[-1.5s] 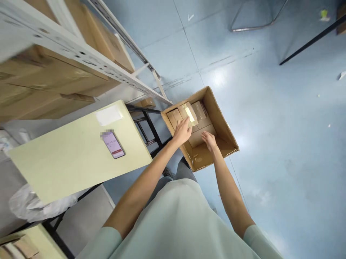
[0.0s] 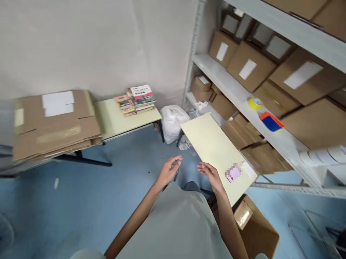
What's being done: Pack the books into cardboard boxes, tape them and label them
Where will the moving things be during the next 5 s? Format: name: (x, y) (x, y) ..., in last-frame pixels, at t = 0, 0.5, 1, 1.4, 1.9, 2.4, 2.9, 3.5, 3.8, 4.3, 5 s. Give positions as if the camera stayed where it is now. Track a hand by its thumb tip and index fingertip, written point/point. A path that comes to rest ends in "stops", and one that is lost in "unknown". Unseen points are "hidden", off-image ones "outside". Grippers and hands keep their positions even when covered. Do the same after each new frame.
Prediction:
small pink book: (123, 101) (123, 101) (123, 101) (123, 101) (120, 104) (113, 106) (133, 91) (165, 101) (183, 108) (218, 122) (226, 124)
left hand: (181, 161)/(183, 158) (140, 139)/(143, 138) (128, 108)/(128, 113) (120, 106)/(119, 109) (118, 107)/(114, 110) (110, 108)/(109, 112) (125, 90)/(127, 96) (157, 96)/(158, 103) (177, 104)/(177, 110) (214, 119)/(210, 123) (221, 124)/(221, 120)
right hand: (202, 164)/(199, 163) (164, 131)/(164, 134) (150, 104)/(150, 111) (145, 91)/(146, 98) (136, 88)/(141, 95) (126, 87)/(131, 95) (138, 91)/(143, 99) (168, 100)/(168, 107) (188, 108)/(187, 114) (225, 126)/(223, 128) (232, 123)/(225, 126)

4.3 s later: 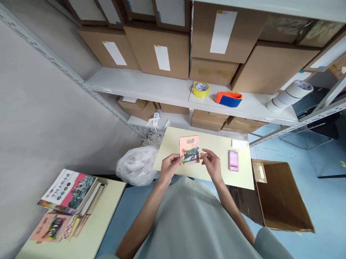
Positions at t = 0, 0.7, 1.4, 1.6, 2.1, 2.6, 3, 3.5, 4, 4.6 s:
small pink book: (190, 150) (199, 144) (193, 142) (197, 140) (192, 145) (190, 147) (193, 150) (192, 148) (188, 151) (189, 149)
left hand: (184, 156)/(183, 157) (195, 152)/(191, 143) (188, 148)/(187, 146) (192, 151)/(193, 148) (183, 147)/(180, 141) (183, 149)/(182, 148) (184, 148)/(185, 150) (184, 149)/(182, 147) (182, 150)/(181, 153) (180, 144)/(183, 146)
right hand: (201, 153)/(200, 151) (205, 145)/(200, 147) (205, 142)/(204, 141) (195, 147)/(194, 144) (202, 146)/(197, 145) (200, 146)/(198, 145) (203, 148)/(202, 149) (203, 147)/(202, 142) (197, 149)/(197, 154) (202, 145)/(197, 148)

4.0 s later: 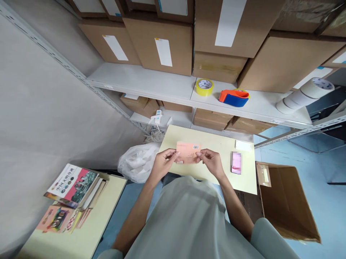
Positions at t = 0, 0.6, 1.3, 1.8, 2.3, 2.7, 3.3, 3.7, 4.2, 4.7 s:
small pink book: (188, 153) (189, 150) (200, 147) (184, 149) (179, 154) (184, 160) (176, 147) (174, 137) stops
left hand: (180, 152)/(179, 155) (178, 147)/(182, 148) (194, 156)/(197, 152) (182, 150)/(182, 146) (181, 153)/(181, 149) (176, 160)/(176, 157) (163, 149)/(166, 143) (153, 151)/(153, 145) (146, 160)/(146, 155) (145, 152)/(142, 157)
right hand: (197, 153)/(197, 156) (202, 148)/(197, 150) (198, 150)/(198, 150) (191, 156)/(190, 155) (184, 162)/(182, 163) (189, 157)/(191, 159) (177, 144)/(179, 145) (169, 148)/(173, 149) (157, 156)/(160, 158) (156, 156)/(159, 158)

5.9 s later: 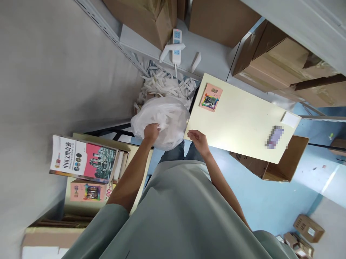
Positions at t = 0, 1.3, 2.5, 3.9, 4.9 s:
white wrapping paper sheet: (162, 125) (170, 133) (185, 124) (233, 145) (250, 136)
left hand: (159, 129)/(159, 126) (165, 128)/(164, 126) (154, 134)/(151, 121) (227, 144)/(222, 134) (237, 132)/(235, 129)
right hand: (188, 133)/(188, 132) (174, 125)/(176, 128) (193, 125)/(192, 118) (249, 138)/(241, 139) (278, 136)/(269, 134)

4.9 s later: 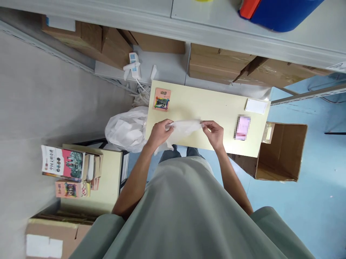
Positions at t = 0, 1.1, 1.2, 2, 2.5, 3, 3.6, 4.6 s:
white wrapping paper sheet: (184, 129) (199, 143) (197, 142) (203, 111) (201, 121) (202, 122) (198, 121) (198, 121)
left hand: (174, 127)/(174, 125) (199, 134)/(193, 135) (198, 133)/(193, 134) (184, 116)/(187, 118) (185, 131)/(187, 134) (193, 131)/(192, 127) (196, 123)/(193, 112) (189, 123)/(187, 112)
right hand: (202, 124)/(201, 124) (219, 132)/(219, 132) (215, 134)/(221, 125) (226, 121)/(222, 118) (219, 137)/(214, 136) (212, 137)/(217, 132) (204, 126)/(208, 115) (203, 125)/(209, 116)

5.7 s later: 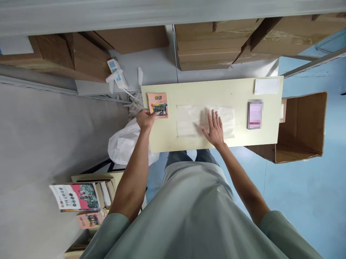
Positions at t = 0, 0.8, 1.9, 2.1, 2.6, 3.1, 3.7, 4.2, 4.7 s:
small pink book: (158, 106) (219, 119) (213, 121) (213, 122) (212, 123) (209, 119) (208, 118) (207, 118) (210, 120)
left hand: (156, 113)/(152, 113) (211, 126)/(208, 127) (206, 127)/(204, 129) (205, 127)/(203, 129) (204, 127)/(204, 126) (217, 129)/(215, 130) (215, 130)/(213, 125) (221, 126)/(218, 123) (214, 132)/(215, 129)
right hand: (201, 127)/(208, 112) (225, 128)/(222, 128) (219, 131)/(220, 131) (229, 122)/(231, 120) (229, 115)/(231, 117) (214, 113)/(215, 115) (211, 113)/(207, 106) (212, 113)/(210, 109) (222, 125)/(210, 117)

